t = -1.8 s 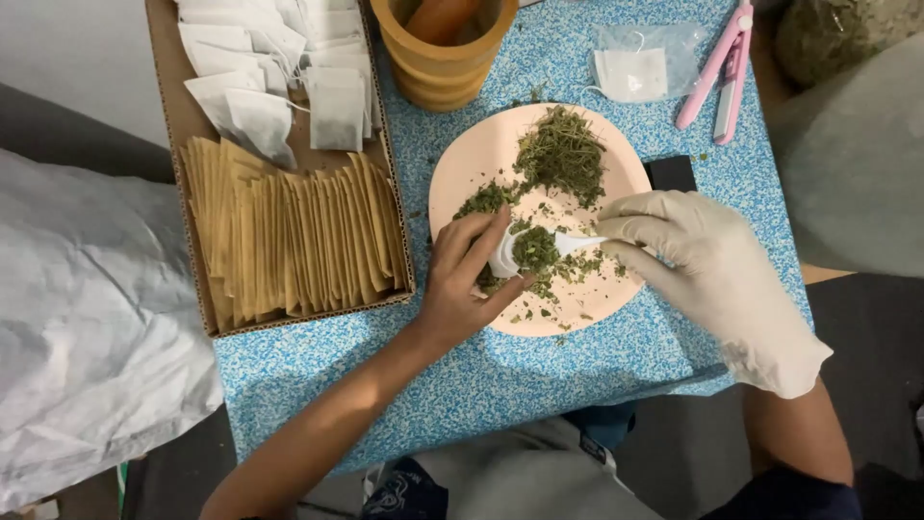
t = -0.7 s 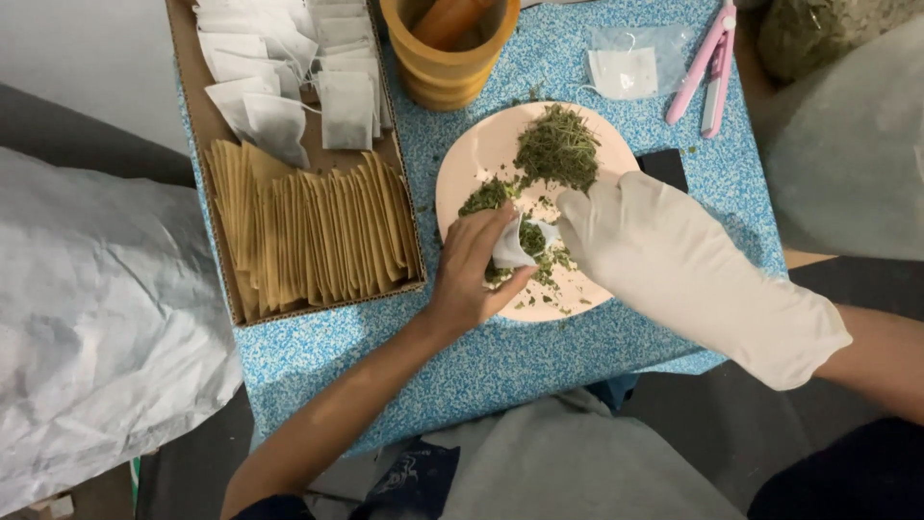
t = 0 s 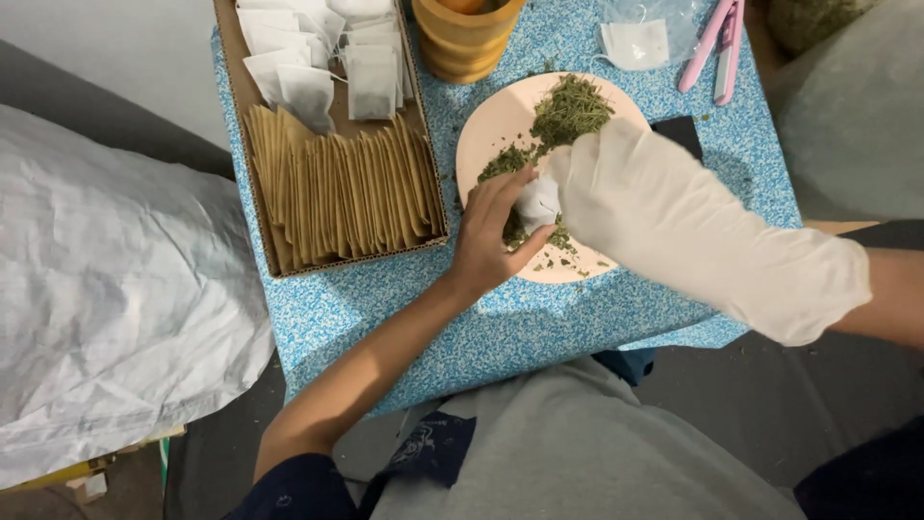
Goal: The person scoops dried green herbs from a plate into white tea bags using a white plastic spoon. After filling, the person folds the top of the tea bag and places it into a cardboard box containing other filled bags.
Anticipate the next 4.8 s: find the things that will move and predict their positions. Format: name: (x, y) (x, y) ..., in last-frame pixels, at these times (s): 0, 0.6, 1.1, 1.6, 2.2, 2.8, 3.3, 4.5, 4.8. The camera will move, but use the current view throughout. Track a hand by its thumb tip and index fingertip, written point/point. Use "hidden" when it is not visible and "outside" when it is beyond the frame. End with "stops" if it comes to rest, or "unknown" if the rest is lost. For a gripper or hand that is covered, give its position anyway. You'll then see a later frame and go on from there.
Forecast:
white plastic spoon: (547, 191) (631, 222) (591, 231) (591, 220) (582, 217) (603, 190) (582, 187) (631, 196) (596, 205)
white tea bag: (534, 207) (529, 194) (525, 186) (533, 195) stops
left hand: (553, 227)/(529, 170) (541, 214)/(519, 165) (537, 206)/(503, 150) (545, 216)/(516, 160) (544, 214)/(519, 158) (544, 219)/(521, 161) (543, 216)/(518, 159) stops
right hand: (615, 161)/(617, 192) (665, 232)/(669, 216) (616, 241)/(621, 240) (616, 226)/(618, 226) (601, 221)/(601, 218) (636, 193)/(642, 187) (622, 190)/(618, 188) (650, 216)/(652, 220) (615, 223)/(615, 230)

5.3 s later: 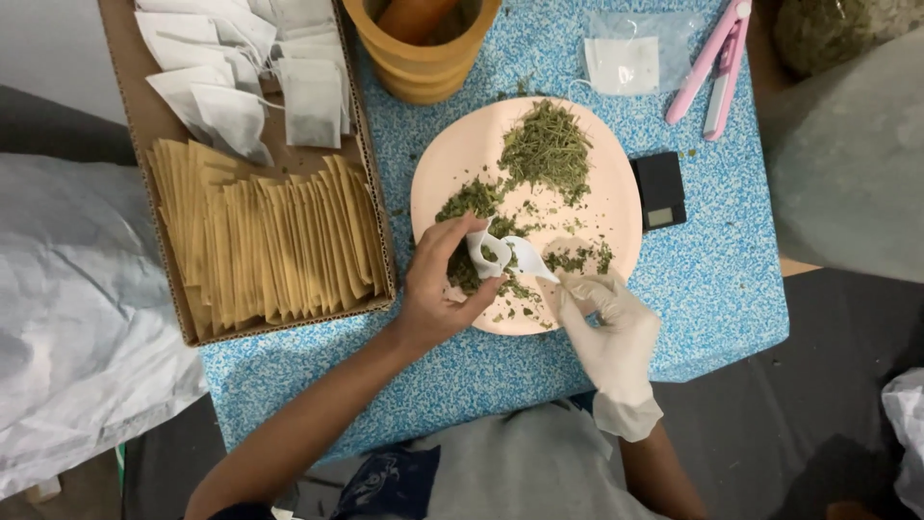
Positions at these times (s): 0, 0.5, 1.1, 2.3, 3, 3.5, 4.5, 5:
white plastic spoon: (539, 267) (556, 260) (542, 255) (594, 292) (517, 308) (527, 325) (542, 289) (558, 256)
left hand: (502, 275)/(472, 216) (498, 274)/(473, 215) (498, 275)/(470, 214) (499, 274)/(464, 212) (488, 271)/(455, 217) (486, 269)/(450, 211) (488, 272)/(454, 213) (494, 275)/(463, 214)
right hand: (560, 284)/(556, 286) (584, 284)/(580, 283) (568, 282)/(575, 293) (614, 318)/(623, 303) (538, 322)/(538, 317) (551, 344)/(548, 328) (560, 315)/(563, 298) (585, 284)/(590, 265)

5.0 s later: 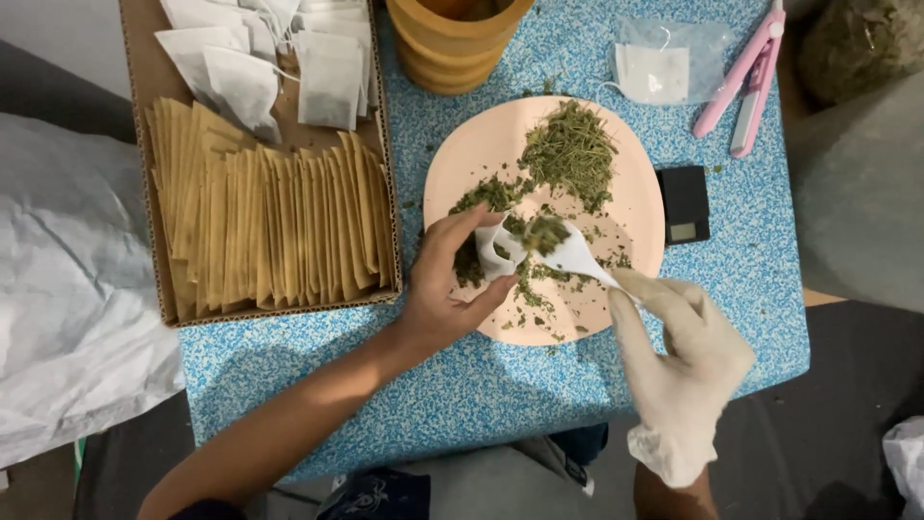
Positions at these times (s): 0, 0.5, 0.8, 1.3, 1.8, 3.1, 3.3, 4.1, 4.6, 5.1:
white plastic spoon: (583, 260) (572, 258) (560, 254) (565, 252) (538, 261) (562, 260) (556, 262) (567, 271) (567, 256) (559, 253)
right hand: (611, 292)/(619, 272) (597, 288)/(605, 275) (589, 284)/(599, 271) (596, 288)/(604, 274) (567, 280)/(564, 276) (585, 283)/(581, 291) (580, 285)/(576, 291) (590, 295)/(590, 301) (591, 294)/(602, 290) (582, 291)/(592, 287)

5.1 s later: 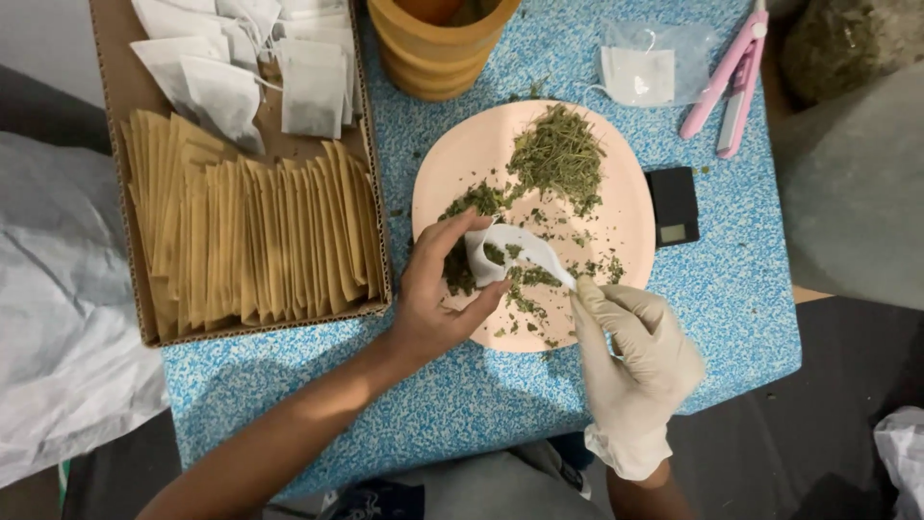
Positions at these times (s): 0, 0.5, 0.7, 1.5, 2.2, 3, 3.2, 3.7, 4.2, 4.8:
white plastic spoon: (549, 260) (548, 260) (552, 270) (507, 260) (520, 259) (563, 260) stops
white tea bag: (487, 257) (485, 258) (485, 258) (480, 267) (488, 265) (608, 259) (697, 143) (631, 41) (623, 81) (640, 99)
left hand: (504, 283)/(473, 212) (504, 284)/(476, 216) (505, 284)/(476, 215) (505, 291)/(487, 227) (495, 270)/(492, 226) (610, 247)/(629, 179) (671, 172)/(743, 86) (644, 23)/outside (615, 19)/outside (632, 43)/(625, 66)
right hand: (572, 297)/(583, 293) (576, 299)/(587, 288) (585, 301)/(590, 290) (586, 251)/(577, 285) (619, 271)/(623, 307) (644, 283)/(637, 239) (659, 206)/(636, 192) (621, 48)/(610, 75) (665, 69)/(630, 86) (688, 69)/(680, 37)

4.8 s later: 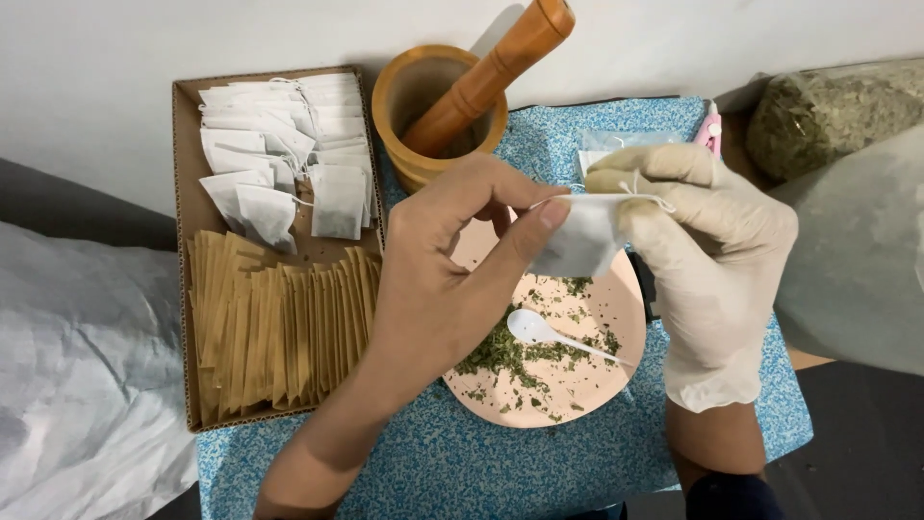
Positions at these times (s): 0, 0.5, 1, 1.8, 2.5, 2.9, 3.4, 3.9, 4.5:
white tea bag: (580, 233) (564, 229) (546, 221) (589, 236) (602, 203) (616, 207) (615, 209) (619, 235) (614, 245)
left hand: (561, 207)/(563, 216) (583, 233)/(584, 224) (574, 226)/(581, 212) (580, 245)/(582, 211) (601, 247)/(569, 166) (577, 245)/(569, 258) (603, 269)/(604, 226) (620, 279)/(630, 242) (633, 288)/(617, 259)
right hand: (616, 208)/(611, 182) (630, 208)/(630, 185) (644, 217)/(687, 124) (625, 216)/(630, 206) (582, 230)/(591, 192) (609, 231)/(615, 198) (622, 234)/(617, 187) (656, 250)/(587, 171) (670, 225)/(577, 230)

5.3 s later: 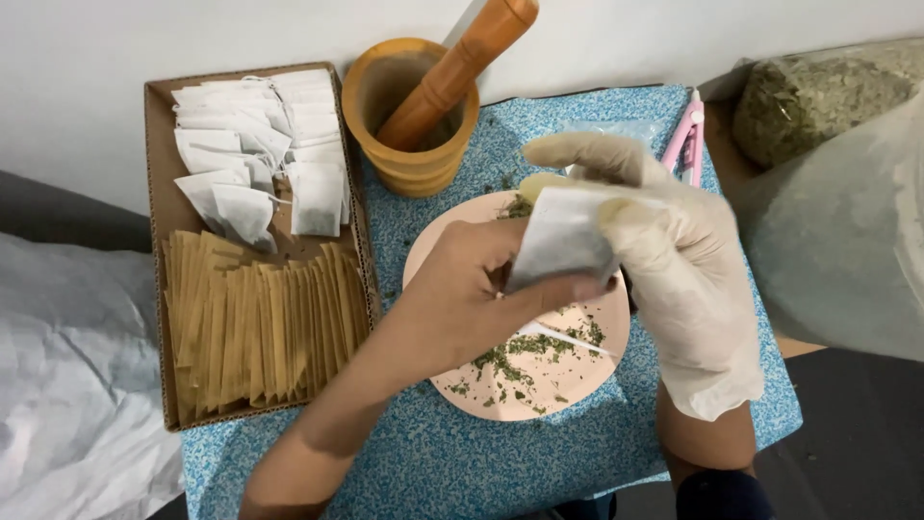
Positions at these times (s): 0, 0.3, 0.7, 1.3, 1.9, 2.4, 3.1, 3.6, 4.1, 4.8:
white tea bag: (569, 238) (581, 240) (578, 252) (550, 259) (242, 221) (271, 209) (240, 214) (213, 211) (244, 219) (221, 227)
left hand: (593, 295)/(589, 285) (586, 301)/(603, 291) (576, 293)/(526, 331) (563, 276)/(548, 318) (253, 224)/(268, 202) (246, 218)/(261, 183) (192, 194)/(214, 204) (190, 186)/(207, 192) (219, 202)/(211, 201) (198, 224)/(200, 213)
right hand: (624, 214)/(535, 196) (633, 208)/(552, 202) (620, 214)/(541, 228) (569, 220)/(513, 210) (266, 250)/(248, 180) (295, 197)/(280, 185) (256, 200)/(235, 201) (218, 219)/(213, 208) (277, 225)/(270, 168) (264, 216)/(252, 214)

